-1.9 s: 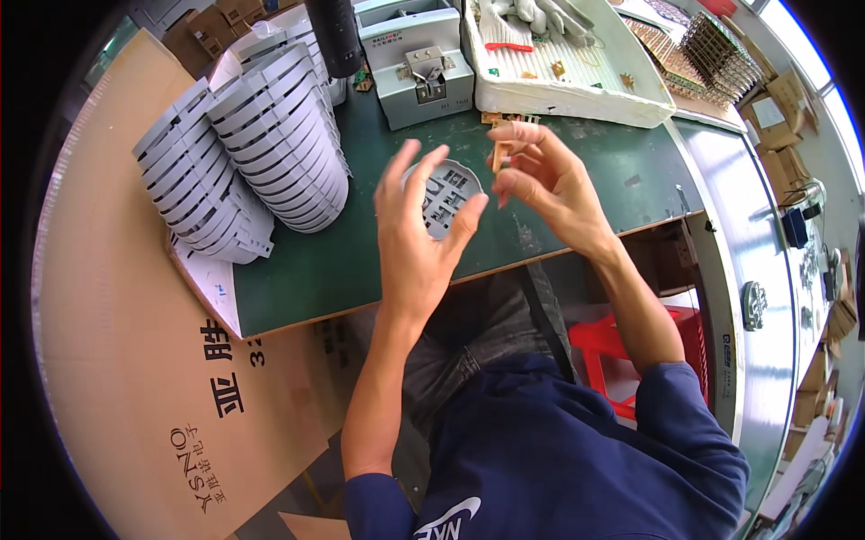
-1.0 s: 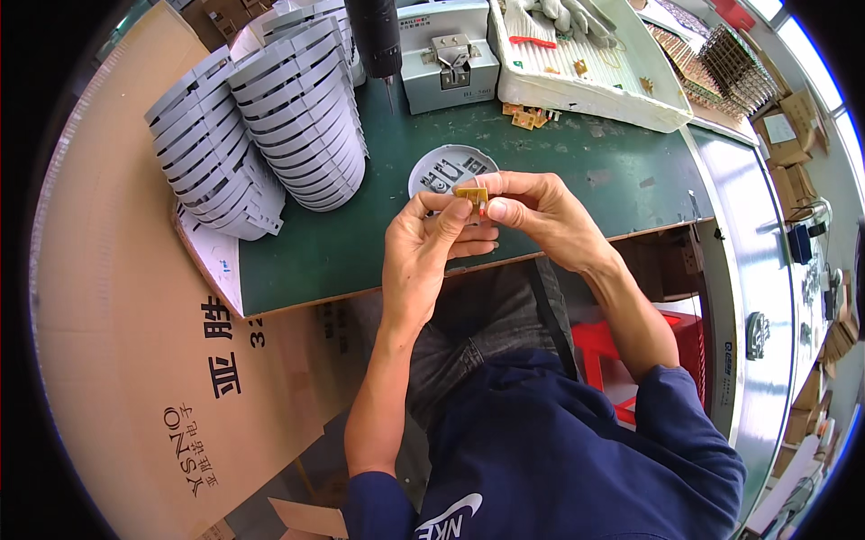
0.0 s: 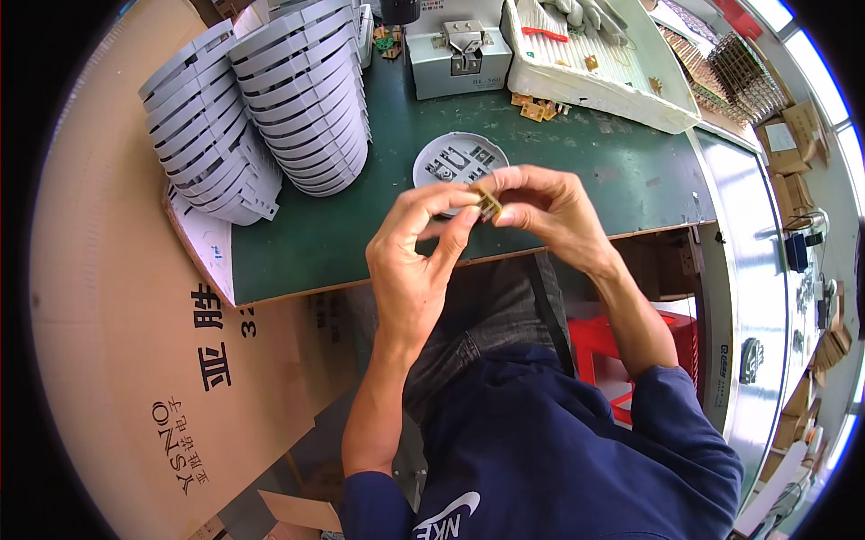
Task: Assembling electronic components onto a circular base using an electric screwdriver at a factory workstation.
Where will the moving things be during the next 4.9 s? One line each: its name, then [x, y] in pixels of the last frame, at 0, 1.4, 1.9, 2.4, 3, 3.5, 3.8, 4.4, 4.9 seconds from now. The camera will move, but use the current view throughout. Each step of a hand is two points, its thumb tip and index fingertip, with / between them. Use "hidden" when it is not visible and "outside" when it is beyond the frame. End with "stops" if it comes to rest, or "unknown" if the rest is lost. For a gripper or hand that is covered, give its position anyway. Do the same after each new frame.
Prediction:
round grey plastic base: [459, 167] [474, 181] stops
small green and tan circuit board: [487, 204] [460, 154] stops
black electric screwdriver: [399, 9] [399, 9] [399, 9] [399, 9] outside outside [497, 23] [474, 39] [458, 37]
left hand: [474, 213]/[463, 191] [505, 218]/[443, 150] [510, 213]/[448, 156] [505, 212]/[446, 155] [502, 218]/[445, 157] [504, 219]/[445, 159] [501, 216]/[444, 157] stops
right hand: [493, 217]/[479, 184] [472, 158]/[460, 133] [500, 163]/[476, 148] [465, 56]/[460, 12] outside outside outside [421, 20]/[426, 21] [400, 30]/[420, 39]

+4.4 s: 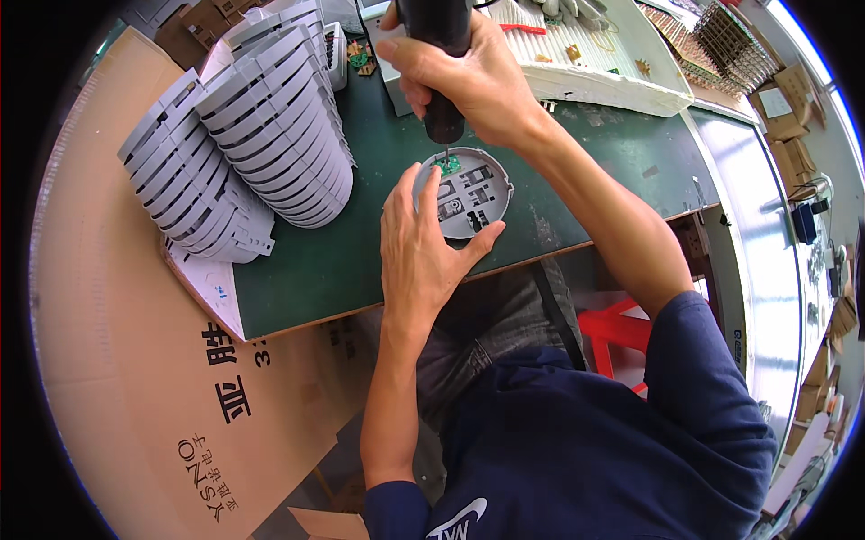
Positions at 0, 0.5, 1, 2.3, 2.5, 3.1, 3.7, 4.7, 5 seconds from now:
round grey plastic base: [465, 193] [465, 191] [467, 196] [784, 270] [776, 383] stops
round grey plastic base: [250, 63] [250, 63] [250, 63] [421, 183] [435, 195] [401, 212] [401, 219] [359, 475] outside
black electric screwdriver: [438, 51] [419, 52] outside outside stops
left hand: [499, 225]/[433, 169] [495, 221]/[432, 166] [279, 61]/[238, 43] [451, 220]/[396, 135] [465, 229]/[425, 155] [323, 205]/[413, 167] [324, 213]/[407, 172] [345, 500]/[338, 462] outside/[346, 537]
right hand: [378, 42]/[386, 40] [357, 56]/[382, 59] outside [787, 267]/[785, 265] [770, 245]/[782, 243] [530, 125]/[525, 105] [555, 145]/[555, 120] [559, 121]/[550, 99] [560, 118]/[550, 97]

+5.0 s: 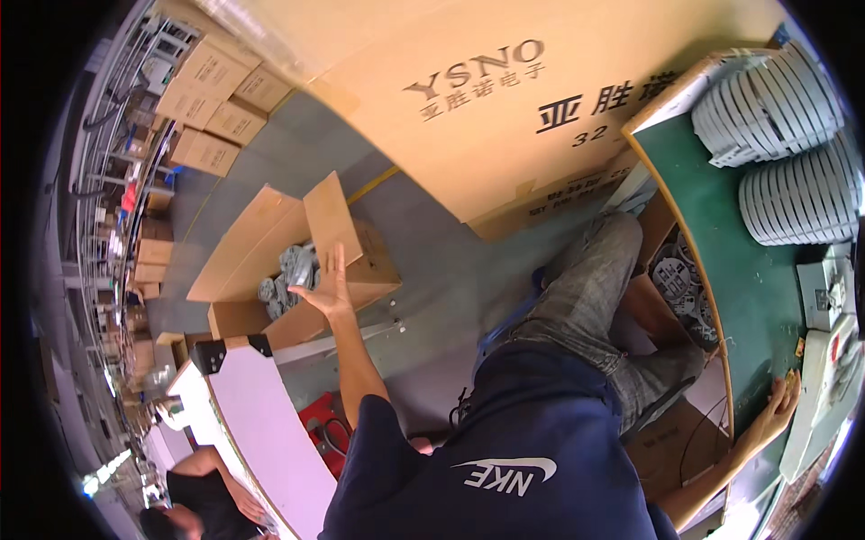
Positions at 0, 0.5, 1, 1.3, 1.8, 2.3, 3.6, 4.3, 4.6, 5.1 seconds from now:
round grey plastic base: [843, 195] [843, 195] [837, 185] hidden [760, 258] [770, 286] [780, 330] [780, 330] [765, 325] [761, 321]
small green and tan circuit board: hidden [783, 394] [783, 383] [779, 390] [782, 381] [785, 388] [777, 374] [764, 365] [788, 313] [775, 302]
left hand: [292, 280]/[323, 246] [809, 231]/[810, 173] [832, 224]/[819, 148] unknown
right hand: [785, 385]/[795, 372] [774, 390]/[790, 376] [771, 383]/[788, 367] [765, 388]/[784, 376] [769, 381]/[783, 371] [771, 385]/[787, 376] [762, 378]/[770, 352] [748, 368]/[761, 347] [775, 321]/[789, 303] [765, 317]/[779, 292]

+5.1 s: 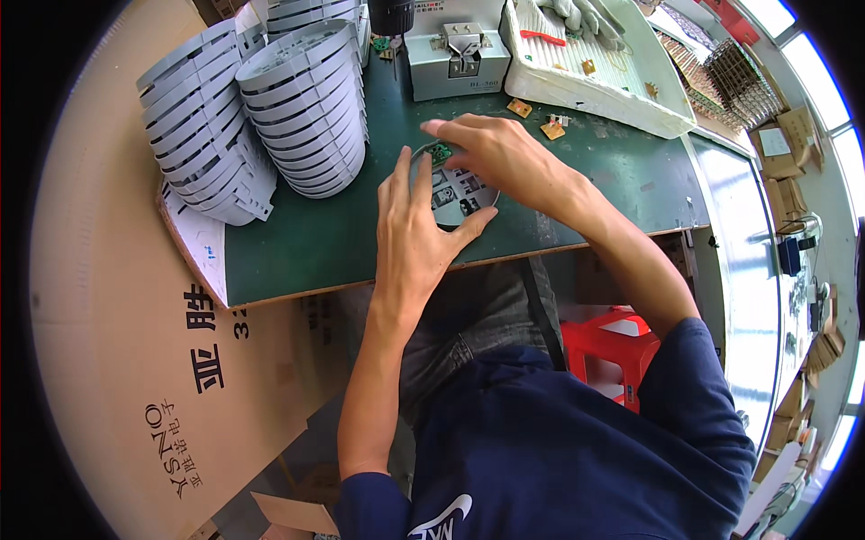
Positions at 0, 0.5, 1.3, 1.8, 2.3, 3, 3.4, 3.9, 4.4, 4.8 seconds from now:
round grey plastic base: [454, 182] [459, 183] [461, 187] [461, 185] [462, 186] [458, 185] [468, 181] [468, 181] [515, 208] [742, 251]
round grey plastic base: [296, 51] [296, 51] [296, 51] [296, 51] [296, 51] [296, 51] [296, 51] [298, 51] [261, 85] [377, 135]
small green and tan circuit board: [438, 154] [448, 156] [448, 156] [448, 156] [448, 156] [448, 156] [448, 156] [448, 156] [488, 189] hidden
black electric screwdriver: [391, 15] [391, 15] outside [493, 21] [471, 42] [445, 31] outside outside stops
left hand: [486, 212]/[426, 156] [491, 215]/[425, 160] [491, 225]/[430, 164] [491, 221]/[430, 160] [492, 222]/[431, 160] [486, 219]/[427, 159] [374, 82]/[320, 8] [315, 88]/[278, 25] [168, 146]/[268, 22] [281, 133]/[394, 92]
right hand: [461, 163]/[436, 137] [437, 64]/[434, 31] outside [435, 6]/[446, 17] [417, 25]/[436, 24] [388, 44]/[405, 32] outside [443, 126]/[449, 55] [551, 233]/[542, 209] [760, 255]/[757, 253]

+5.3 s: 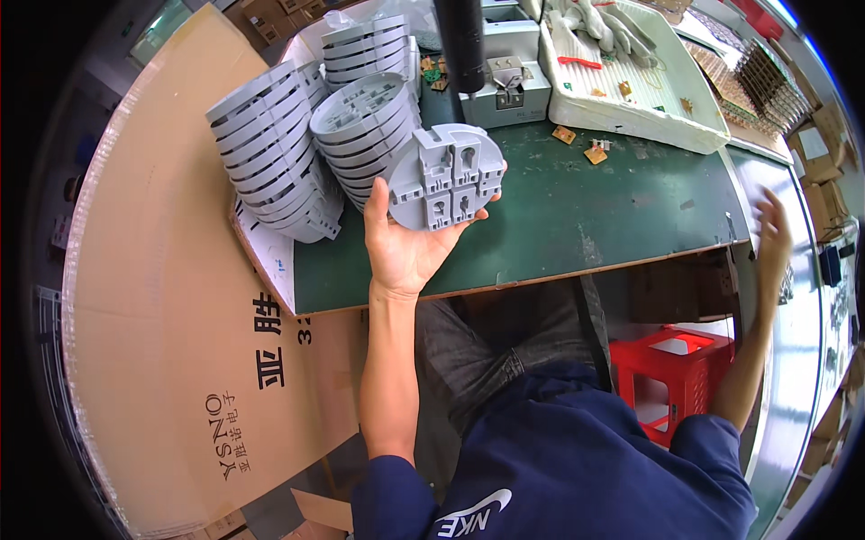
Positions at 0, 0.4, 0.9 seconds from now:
round grey plastic base: [443, 177] [502, 208] [507, 205]
left hand: [363, 179]/[445, 143] [525, 238]/[487, 171] [552, 216]/[526, 161]
right hand: [760, 209]/[762, 190] [595, 166]/[598, 138] [593, 175]/[591, 155]

